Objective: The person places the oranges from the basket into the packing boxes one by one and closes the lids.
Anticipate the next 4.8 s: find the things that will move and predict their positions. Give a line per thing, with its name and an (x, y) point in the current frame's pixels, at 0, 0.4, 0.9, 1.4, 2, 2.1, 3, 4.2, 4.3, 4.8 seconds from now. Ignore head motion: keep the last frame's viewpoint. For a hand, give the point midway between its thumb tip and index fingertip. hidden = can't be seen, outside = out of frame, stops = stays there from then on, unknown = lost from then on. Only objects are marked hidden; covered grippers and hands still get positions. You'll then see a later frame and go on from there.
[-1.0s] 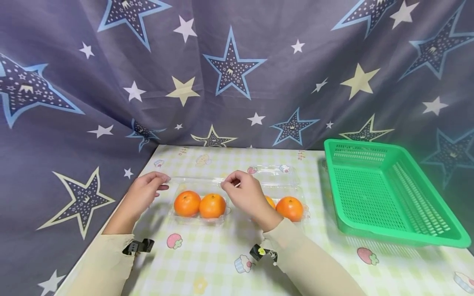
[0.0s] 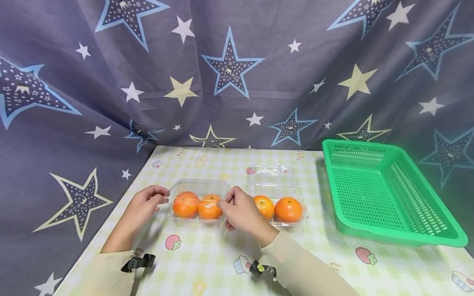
left hand: (162, 191) (163, 196) (164, 202) (162, 208) (161, 209) stops
right hand: (216, 202) (217, 206) (216, 211) stops

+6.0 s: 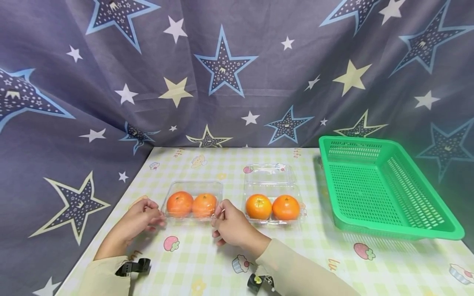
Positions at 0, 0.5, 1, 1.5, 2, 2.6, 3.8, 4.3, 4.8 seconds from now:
left hand: (155, 208) (155, 190) (170, 178) (182, 171) (203, 164) (231, 160) (246, 175) (246, 176) (243, 173)
right hand: (208, 216) (212, 215) (224, 200) (241, 183) (255, 173) (271, 168) (277, 171) stops

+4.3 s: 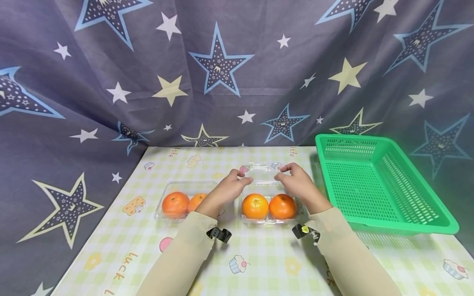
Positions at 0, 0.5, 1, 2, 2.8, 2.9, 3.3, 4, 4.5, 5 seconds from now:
left hand: (242, 176) (240, 173) (237, 170) (236, 163) (234, 159) (233, 161) (231, 168) (231, 185) (234, 194) (234, 205)
right hand: (272, 172) (272, 170) (272, 168) (278, 160) (287, 153) (287, 154) (288, 161) (291, 174) (290, 186) (290, 197)

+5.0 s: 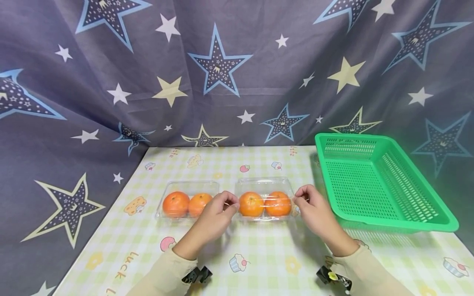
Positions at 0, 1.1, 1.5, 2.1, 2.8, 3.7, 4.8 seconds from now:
right hand: (289, 196) (290, 205) (289, 209) (286, 217) stops

